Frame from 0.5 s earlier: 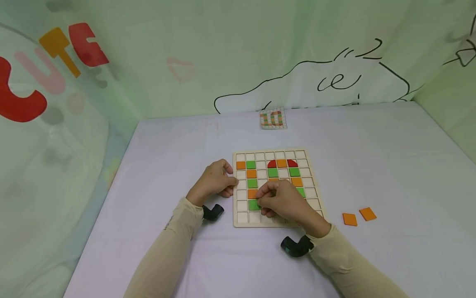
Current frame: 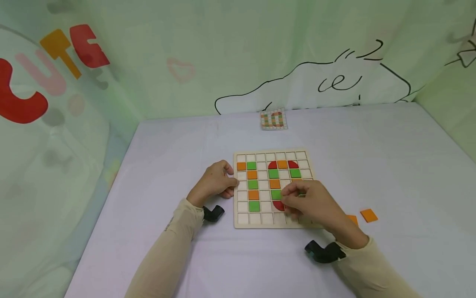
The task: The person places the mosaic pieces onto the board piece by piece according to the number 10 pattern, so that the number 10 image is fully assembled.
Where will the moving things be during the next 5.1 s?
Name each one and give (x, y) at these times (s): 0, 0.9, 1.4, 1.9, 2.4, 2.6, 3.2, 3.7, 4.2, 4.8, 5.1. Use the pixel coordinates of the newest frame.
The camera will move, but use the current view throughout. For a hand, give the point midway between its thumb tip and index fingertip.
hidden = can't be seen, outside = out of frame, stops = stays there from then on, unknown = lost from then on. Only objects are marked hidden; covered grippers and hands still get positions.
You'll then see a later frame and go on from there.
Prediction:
orange square tile: (369, 215) (368, 214) (364, 213) (348, 208) (303, 201) (286, 201) (253, 202) (245, 205) stops
right hand: (292, 198) (377, 210) (373, 213) (357, 203) (315, 198) (298, 198) (265, 198) (258, 201) (257, 201) (294, 201) (339, 206)

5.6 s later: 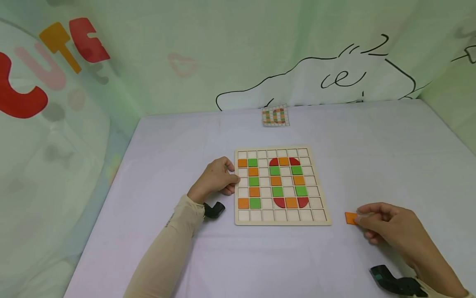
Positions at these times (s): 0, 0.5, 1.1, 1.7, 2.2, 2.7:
orange square tile: (352, 218) (350, 220) (336, 213) (302, 203) (279, 200) (268, 201)
right hand: (365, 216) (363, 220) (348, 211) (316, 202) (291, 196) (281, 198)

